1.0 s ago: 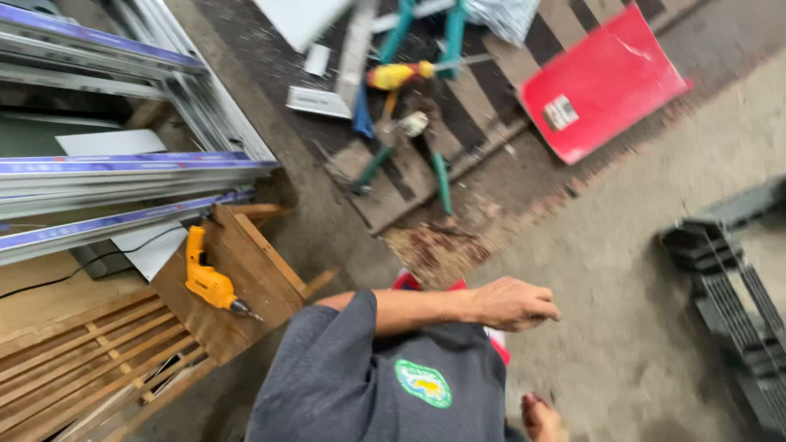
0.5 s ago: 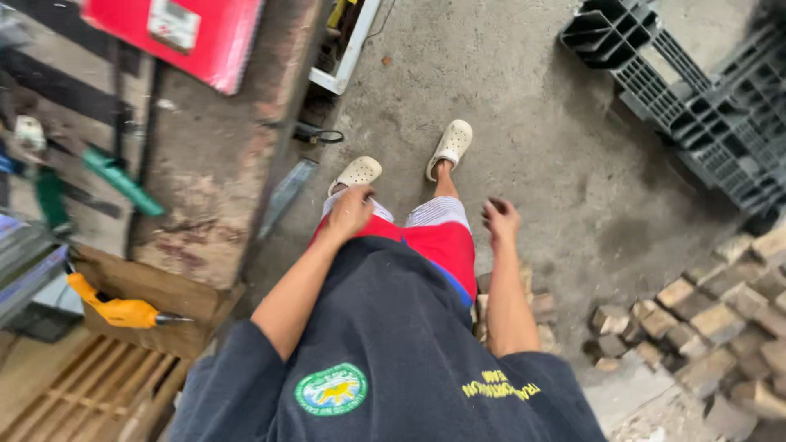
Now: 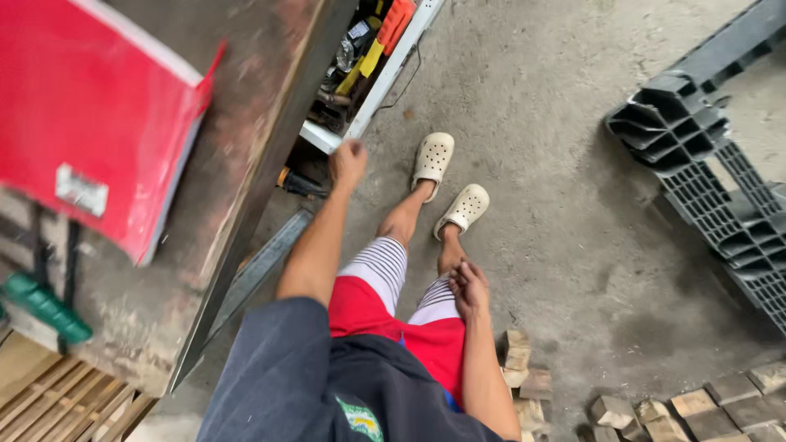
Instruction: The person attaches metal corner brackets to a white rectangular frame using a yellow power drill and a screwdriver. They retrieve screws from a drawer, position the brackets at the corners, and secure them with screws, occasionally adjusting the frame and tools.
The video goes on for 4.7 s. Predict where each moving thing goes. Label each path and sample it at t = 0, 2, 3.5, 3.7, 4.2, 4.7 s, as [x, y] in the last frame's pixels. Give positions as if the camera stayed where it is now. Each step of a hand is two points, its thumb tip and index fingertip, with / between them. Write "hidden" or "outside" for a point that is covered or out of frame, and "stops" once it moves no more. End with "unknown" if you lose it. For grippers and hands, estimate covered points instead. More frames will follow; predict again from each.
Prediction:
small silver screw: hidden hidden [132, 418] [33, 412] outside outside
left hand: [362, 143]/[359, 140] [281, 58]/[274, 49] [105, 440]/[102, 422] [24, 420]/[23, 409] outside outside
right hand: [465, 251]/[461, 246] [462, 249]/[464, 245] [156, 402]/[151, 394] [42, 410]/[36, 403] outside outside

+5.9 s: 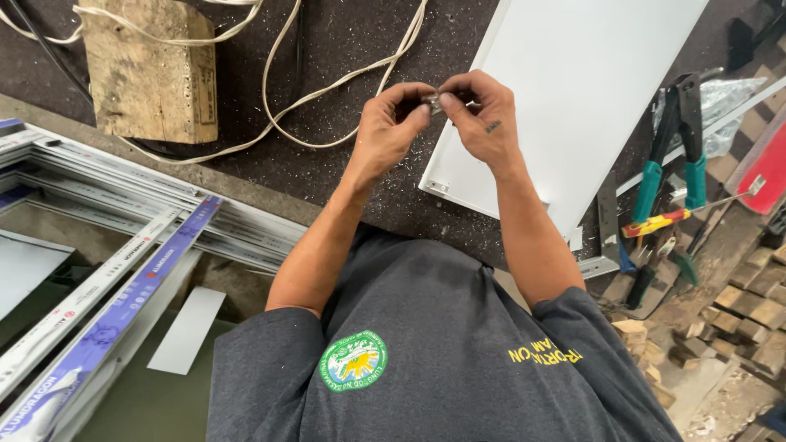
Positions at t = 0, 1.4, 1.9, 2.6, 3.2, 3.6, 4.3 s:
red and yellow screwdriver: [669, 219] [669, 219] [669, 219] [669, 219] hidden hidden [692, 311]
small silver screw: [432, 102] [438, 102] [423, 115] hidden hidden hidden [633, 255]
left hand: [428, 106]/[433, 94] [407, 101]/[404, 100] [408, 113]/[404, 107] [405, 132]/[406, 122] [462, 159]/[471, 154] [529, 209]/[534, 200] [574, 246]/[581, 235]
right hand: [444, 95]/[443, 90] [431, 95]/[424, 97] [429, 97]/[431, 101] [466, 175]/[470, 146] unknown

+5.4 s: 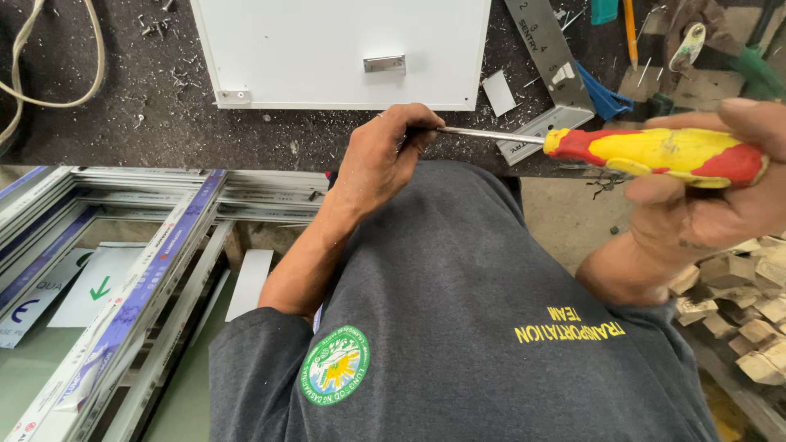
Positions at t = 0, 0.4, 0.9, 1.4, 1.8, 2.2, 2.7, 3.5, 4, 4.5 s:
red and yellow screwdriver: [626, 149] [592, 125] [637, 115] [638, 113] [677, 151] [508, 112] [572, 114] [526, 127] [517, 105] [631, 167]
small metal corner bracket: [384, 63] [384, 63] [390, 54] [382, 47] [393, 93] [380, 88] [408, 110] [475, 106] [468, 96] [463, 104]
small silver screw: [438, 128] [431, 117] [416, 79] [416, 79] [416, 79] [412, 87] hidden hidden [478, 82] [462, 94]
left hand: [434, 135]/[434, 119] [429, 134]/[426, 105] [379, 55]/[374, 50] [361, 35]/[361, 33] [383, 93]/[379, 88] [370, 93]/[368, 79] [398, 118]/[398, 106] [459, 130]/[467, 111] [452, 111]/[457, 95] [454, 110]/[455, 99]
right hand: [633, 186]/[737, 105] [578, 139]/[664, 101] [626, 130]/[716, 94] [627, 127]/[713, 92] [653, 141]/[698, 123] [422, 102]/[414, 80] [521, 116]/[519, 109] [486, 115]/[492, 110] [472, 101]/[488, 97] [744, 174]/[706, 143]

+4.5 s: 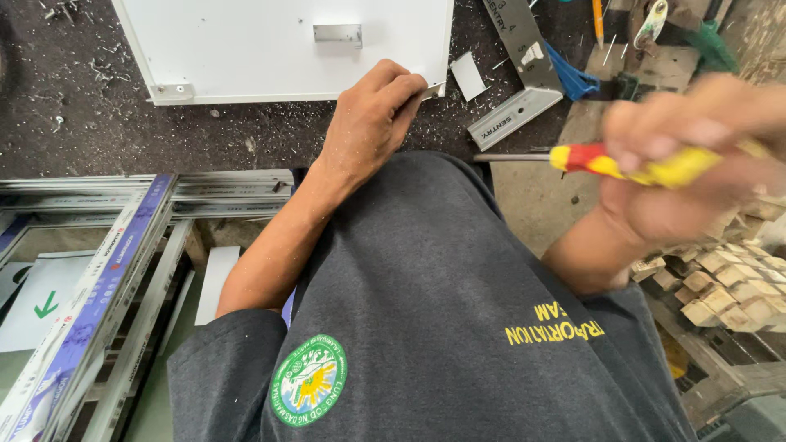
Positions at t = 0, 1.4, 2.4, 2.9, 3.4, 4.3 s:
red and yellow screwdriver: [614, 161] [566, 147] [494, 134] [486, 129] [492, 136] [501, 147]
left hand: [424, 99]/[425, 87] [435, 106]/[434, 95] [417, 83]/[423, 72] [419, 81]/[427, 69] [410, 82]/[424, 74] [424, 83]/[427, 78]
right hand: [723, 163]/[684, 131] [660, 238]/[596, 154] [468, 171]/[479, 136] [478, 188]/[487, 152] [506, 165]/[515, 160] [506, 173]/[521, 140]

